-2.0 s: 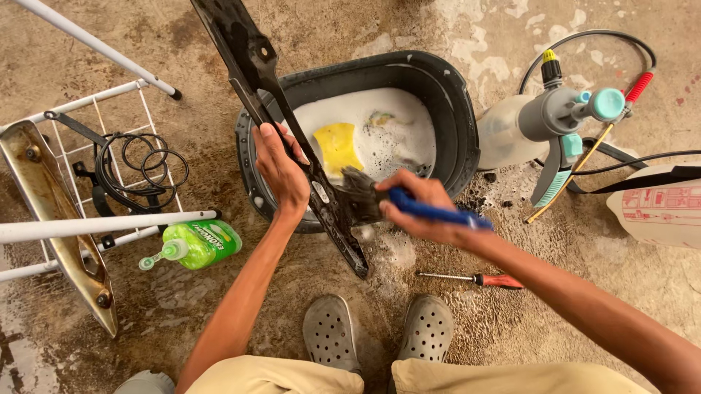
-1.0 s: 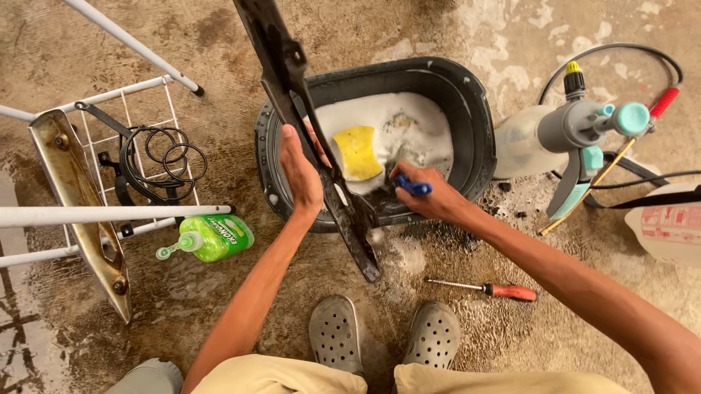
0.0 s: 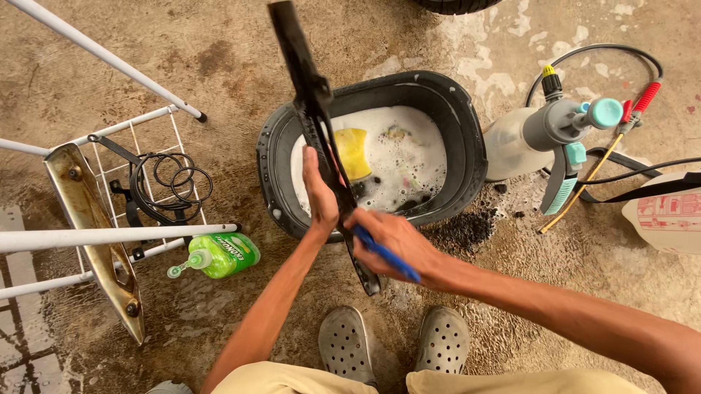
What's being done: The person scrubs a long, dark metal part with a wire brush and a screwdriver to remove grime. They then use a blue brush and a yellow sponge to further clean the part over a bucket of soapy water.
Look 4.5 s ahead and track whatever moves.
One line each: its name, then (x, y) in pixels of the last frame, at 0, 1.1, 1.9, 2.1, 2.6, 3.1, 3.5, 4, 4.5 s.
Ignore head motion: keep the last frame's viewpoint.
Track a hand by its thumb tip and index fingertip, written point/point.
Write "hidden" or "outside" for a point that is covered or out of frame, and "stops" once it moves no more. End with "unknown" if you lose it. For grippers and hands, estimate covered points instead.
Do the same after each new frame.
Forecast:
long black metal part: (325, 151) (344, 158) (360, 173) (360, 169) (358, 167) (355, 168) (355, 176) (355, 171) (341, 155)
blue-handled brush: (375, 245) (388, 199) (438, 155) (445, 125) (435, 149) (409, 211) (421, 191) (419, 187) (383, 220)
left hand: (311, 162)/(308, 146) (328, 164)/(347, 167) (379, 194)/(356, 164) (377, 191)/(357, 162) (375, 189)/(351, 160) (369, 181)/(348, 156) (370, 189)/(348, 157) (371, 188)/(349, 155) (327, 158)/(344, 162)
right hand: (360, 238)/(352, 224) (361, 187)/(364, 173) (403, 125)/(416, 107) (416, 100)/(433, 82) (405, 129)/(418, 113) (385, 172)/(388, 156) (402, 157)/(401, 142) (393, 163)/(396, 148) (362, 214)/(366, 199)

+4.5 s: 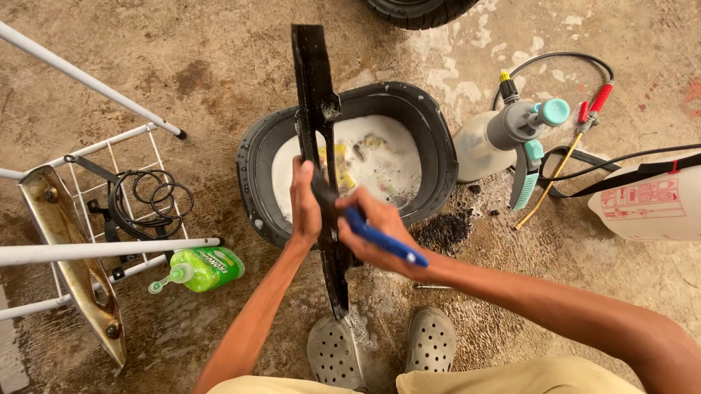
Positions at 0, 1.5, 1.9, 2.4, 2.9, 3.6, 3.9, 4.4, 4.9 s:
long black metal part: (322, 166) (302, 163) (329, 172) (319, 168) (273, 162) (263, 163) (271, 164) (261, 169) (273, 164)
blue-handled brush: (364, 227) (361, 256) (393, 157) (372, 185) (373, 292) (375, 282) (383, 279) (395, 301) (359, 238)
left hand: (308, 169)/(325, 174) (283, 165)/(309, 173) (306, 172)/(327, 178) (295, 169)/(319, 164) (242, 162)/(263, 163) (234, 164)/(266, 157) (242, 162)/(274, 158) (234, 169)/(266, 166) (247, 171)/(267, 169)
right hand: (343, 222)/(346, 207) (339, 248)/(338, 237) (367, 143)/(380, 127) (350, 175)/(357, 162) (361, 289)/(354, 272) (359, 279)/(356, 267) (364, 270)/(360, 262) (376, 291)/(371, 283) (338, 230)/(337, 219)

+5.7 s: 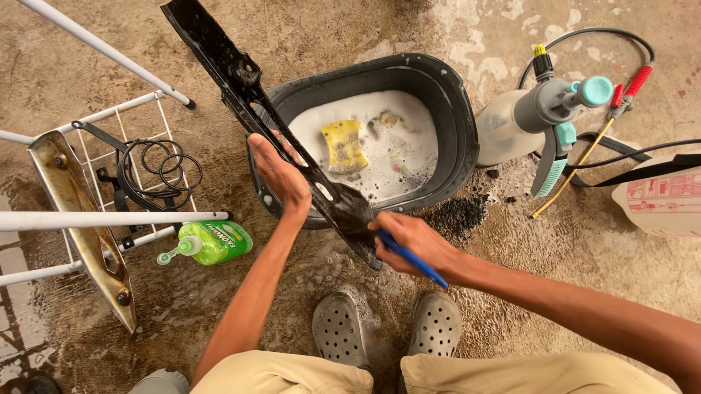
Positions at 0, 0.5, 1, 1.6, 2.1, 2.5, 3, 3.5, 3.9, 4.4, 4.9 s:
long black metal part: (276, 138) (274, 137) (275, 137) (284, 132) (288, 133) (286, 133) (291, 140) stops
blue-handled brush: (392, 243) (386, 234) (387, 208) (377, 193) (390, 266) (365, 184) (397, 277) (370, 241) (371, 248) (372, 249) (371, 239)
left hand: (250, 138)/(281, 137) (249, 141)/(278, 140) (250, 141)/(280, 142) (265, 140)/(290, 148) (268, 140)/(294, 141) (266, 143)/(293, 143) (269, 145)/(294, 145) (280, 143)/(299, 144) stops
right hand: (376, 239)/(375, 227) (370, 232)/(370, 226) (362, 201)/(366, 191) (354, 185)/(353, 171) (380, 269)/(373, 259) (340, 179)/(343, 165) (386, 274)/(378, 267) (368, 253)/(339, 196) (369, 257)/(345, 199) (367, 258)/(344, 200) (368, 255)/(336, 205)

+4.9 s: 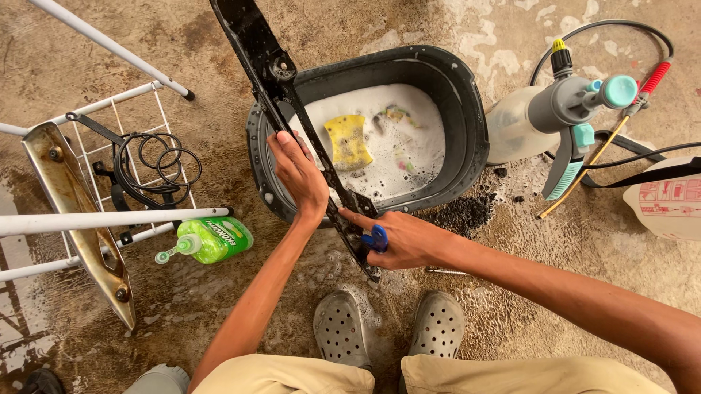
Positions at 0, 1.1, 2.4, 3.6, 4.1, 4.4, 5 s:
long black metal part: (298, 134) (304, 131) (301, 136) (294, 137) (291, 143) (284, 145) (282, 136)
blue-handled brush: (375, 239) (380, 247) (398, 257) (382, 230) (399, 186) (382, 190) (382, 190)
left hand: (282, 137)/(301, 140) (288, 137)/(305, 141) (281, 143)/(302, 143) (271, 144)/(293, 162) (267, 146)/(286, 170) (263, 149)/(287, 166) (266, 152)/(289, 169)
right hand: (372, 254)/(340, 204) (376, 259)/(349, 203) (382, 268)/(377, 263) (359, 219)/(359, 203) (383, 193)/(382, 171) (370, 242)/(374, 221) (346, 253)/(344, 219)

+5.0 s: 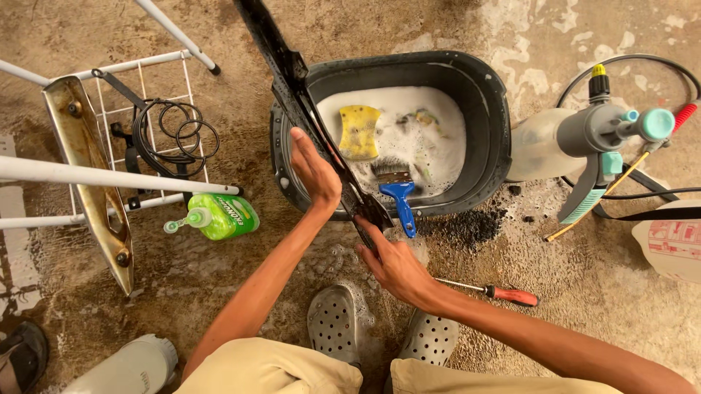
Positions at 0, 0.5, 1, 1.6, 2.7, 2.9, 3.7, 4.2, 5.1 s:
long black metal part: (313, 126) (313, 127) (313, 126) (329, 138) (319, 152) (318, 154) (326, 154) (324, 152) (352, 157)
red-handled screwdriver: (485, 290) (485, 290) (485, 290) (496, 285) (467, 295) (456, 302) (437, 287) (439, 288) (432, 295)
left hand: (296, 139)/(314, 159) (297, 138)/(314, 160) (298, 139)/(315, 161) (307, 142)/(340, 150) (314, 177)/(343, 178) (315, 179)/(342, 180) (321, 181)/(348, 183) (321, 177)/(345, 178) (383, 179)/(365, 164)
right hand: (360, 250)/(362, 216) (362, 233)/(359, 220) (364, 234)/(362, 222) (462, 280)/(464, 265) (410, 274)/(412, 298) (405, 283)/(416, 313) (398, 281)/(409, 298) (397, 284)/(406, 291) (408, 291)/(405, 285)

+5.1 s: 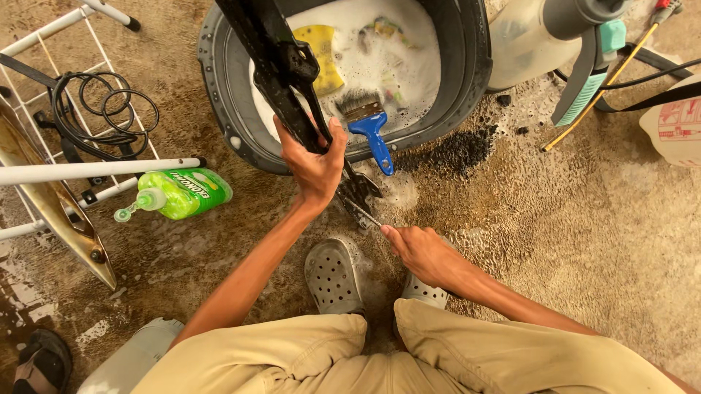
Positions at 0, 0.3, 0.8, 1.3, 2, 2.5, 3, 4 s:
long black metal part: (294, 101) (294, 97) (284, 96) (270, 100) (282, 110) (280, 104) (279, 104) (254, 114)
blue-handled brush: (369, 129) (369, 129) (369, 129) (369, 129) (369, 129) (369, 129) (369, 129) (347, 92)
red-handled screwdriver: (401, 240) (401, 241) (400, 243) (398, 249) (404, 260) (405, 259) (408, 259) (432, 211)
left hand: (335, 120)/(310, 107) (334, 120)/(310, 108) (329, 119)/(297, 104) (317, 125)/(272, 105) (328, 130)/(293, 112) (327, 129)/(291, 110) (328, 128)/(297, 112) (298, 118)/(270, 119)
right hand: (391, 236)/(389, 230) (391, 235)/(395, 234) (383, 230)/(400, 252) (399, 254)/(382, 228) (385, 248)/(384, 238) (380, 237)/(396, 267) (388, 241)/(405, 268) (338, 97)/(349, 89)

